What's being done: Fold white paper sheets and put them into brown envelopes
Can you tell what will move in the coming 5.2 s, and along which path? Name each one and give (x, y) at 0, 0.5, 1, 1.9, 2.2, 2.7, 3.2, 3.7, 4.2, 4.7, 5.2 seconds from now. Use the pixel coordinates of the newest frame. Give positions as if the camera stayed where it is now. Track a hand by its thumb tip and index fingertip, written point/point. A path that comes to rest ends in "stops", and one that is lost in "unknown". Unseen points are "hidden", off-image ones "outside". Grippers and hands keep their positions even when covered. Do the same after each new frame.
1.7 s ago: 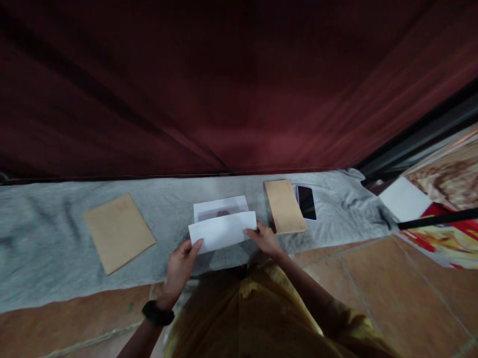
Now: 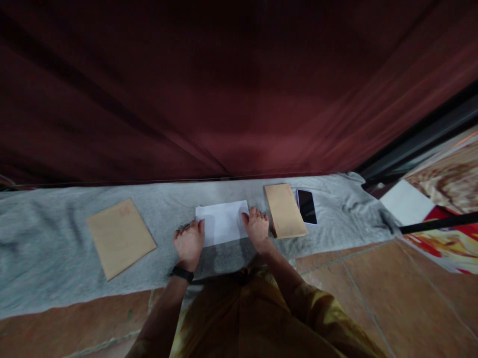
white paper sheet: (223, 223) (223, 223) (222, 222) (223, 222) (222, 223) (225, 223) (233, 223) (230, 224) stops
left hand: (202, 223)/(197, 229) (201, 221)/(192, 226) (233, 236)/(231, 221) (224, 239)/(220, 223) (209, 245)/(201, 229) (209, 246)/(201, 230) (224, 241)/(220, 222) (240, 229)/(240, 215) (212, 238)/(206, 221) (228, 259)/(229, 243) (228, 260)/(230, 243)
right hand: (245, 215)/(251, 212) (244, 214)/(250, 210) (245, 215)/(250, 211) (230, 223)/(230, 211) (236, 217)/(237, 205) (237, 208)/(234, 204) (249, 228)/(249, 229) (246, 233)/(247, 235) (247, 235)/(248, 237) (251, 233)/(247, 227) (216, 224)/(210, 216)

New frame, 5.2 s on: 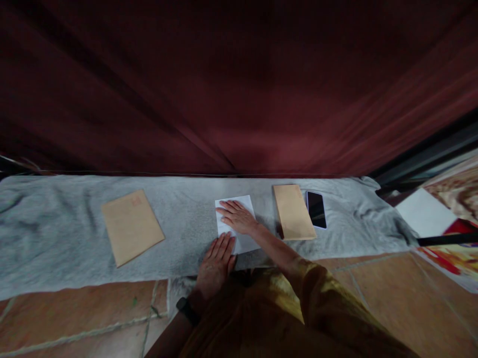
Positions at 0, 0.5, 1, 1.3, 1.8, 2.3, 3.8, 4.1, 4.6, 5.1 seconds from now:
white paper sheet: (237, 225) (237, 224) (238, 223) (238, 220) (239, 223) (239, 221) (237, 217) stops
left hand: (234, 257)/(236, 240) (233, 257)/(236, 240) (227, 255)/(240, 241) (228, 253)/(239, 240) (223, 251)/(224, 246) (222, 234)/(219, 241) (240, 238)/(243, 225) (242, 237)/(242, 222) (242, 232)/(242, 219) (242, 228)/(241, 216)
right hand: (223, 221)/(217, 211) (242, 215)/(239, 204) (247, 257)/(245, 239) (248, 254)/(244, 241) (254, 246)/(252, 245) (259, 233)/(258, 235) (255, 222)/(256, 225) (256, 220)/(256, 223) (255, 217)/(256, 220) (255, 214)/(257, 217)

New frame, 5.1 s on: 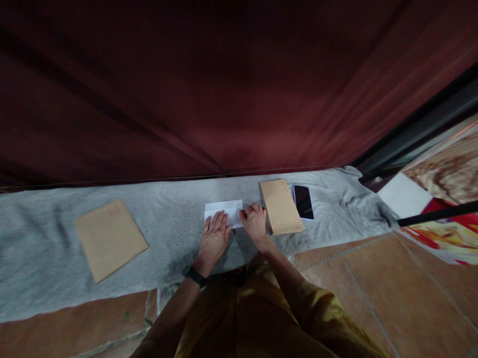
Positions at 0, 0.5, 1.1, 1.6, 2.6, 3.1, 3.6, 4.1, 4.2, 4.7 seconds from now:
left hand: (229, 228)/(229, 216) (229, 224)/(228, 212) (229, 221)/(228, 209) (230, 221)/(228, 207) (217, 217)/(209, 204) (222, 225)/(217, 209) (220, 226)/(217, 211) (219, 224)/(211, 209) (217, 223)/(208, 208) (221, 216)/(215, 203)
right hand: (243, 212)/(245, 215) (243, 209)/(245, 213) (242, 207)/(245, 211) (242, 207)/(245, 210) (229, 219)/(234, 205) (232, 218)/(237, 204) (222, 219)/(224, 206) (229, 219)/(234, 205) stops

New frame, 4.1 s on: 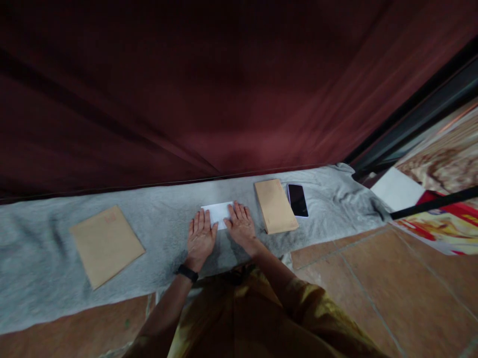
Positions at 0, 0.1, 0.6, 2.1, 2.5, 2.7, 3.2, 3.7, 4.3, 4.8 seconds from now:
white paper sheet: (219, 216) (219, 216) (221, 215) (217, 216) (216, 229) (216, 227) (218, 212) (215, 215) (224, 216) (224, 220)
left hand: (215, 226)/(207, 212) (212, 225)/(204, 211) (216, 218)/(210, 205) (217, 231)/(213, 228) (205, 225)/(199, 226) (205, 224)/(199, 227) (216, 233)/(212, 232) (213, 232)/(208, 235) (219, 234)/(216, 232) (213, 232)/(211, 233)
right hand: (225, 221)/(230, 207) (226, 221)/(231, 206) (226, 220)/(232, 205) (230, 220)/(227, 222) (232, 222)/(231, 224) (234, 221)/(233, 223) (228, 226)/(232, 229) (233, 221)/(235, 226) (233, 222)/(236, 227) (222, 242)/(219, 231)

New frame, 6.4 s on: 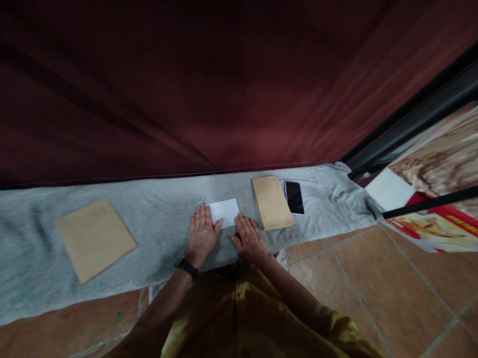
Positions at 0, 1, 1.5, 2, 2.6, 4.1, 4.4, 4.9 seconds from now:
white paper sheet: (220, 214) (215, 216) (217, 216) (222, 208) (217, 220) (215, 221) stops
left hand: (221, 221)/(208, 206) (206, 223)/(200, 212) (207, 216)/(202, 219) (200, 220)/(204, 218) (206, 224)/(203, 221) (216, 228)/(209, 212) (217, 229)/(209, 213) (223, 249)/(214, 229)
right hand: (234, 236)/(236, 219) (226, 218)/(229, 203) (227, 220)/(229, 205) (227, 215)/(219, 209) (238, 220)/(235, 217) (228, 224)/(226, 211) stops

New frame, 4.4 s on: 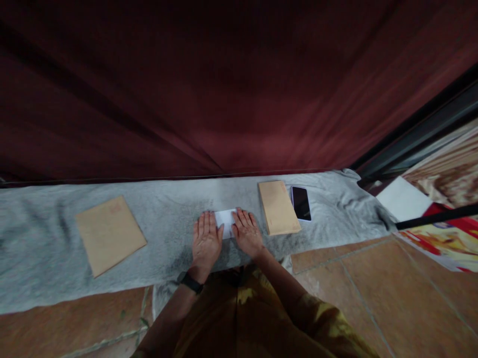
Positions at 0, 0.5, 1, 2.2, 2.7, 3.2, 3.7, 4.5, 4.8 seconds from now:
white paper sheet: (223, 224) (221, 225) (221, 226) (223, 224) (222, 225) (222, 224) (222, 224) (228, 215) (221, 227)
left hand: (223, 230)/(216, 215) (228, 251)/(220, 231) (235, 256)/(230, 236) (216, 261)/(211, 240) (232, 232)/(229, 216) (226, 230)/(222, 215) (217, 230)/(207, 214) (218, 221)/(218, 220) (210, 220)/(210, 221)
right hand: (233, 227)/(233, 214) (234, 227)/(233, 213) (234, 227)/(233, 214) (237, 251)/(236, 233) (238, 250)/(236, 234) (234, 228)/(233, 215) (240, 216)/(240, 209) (220, 233)/(218, 226) (248, 223)/(246, 212)

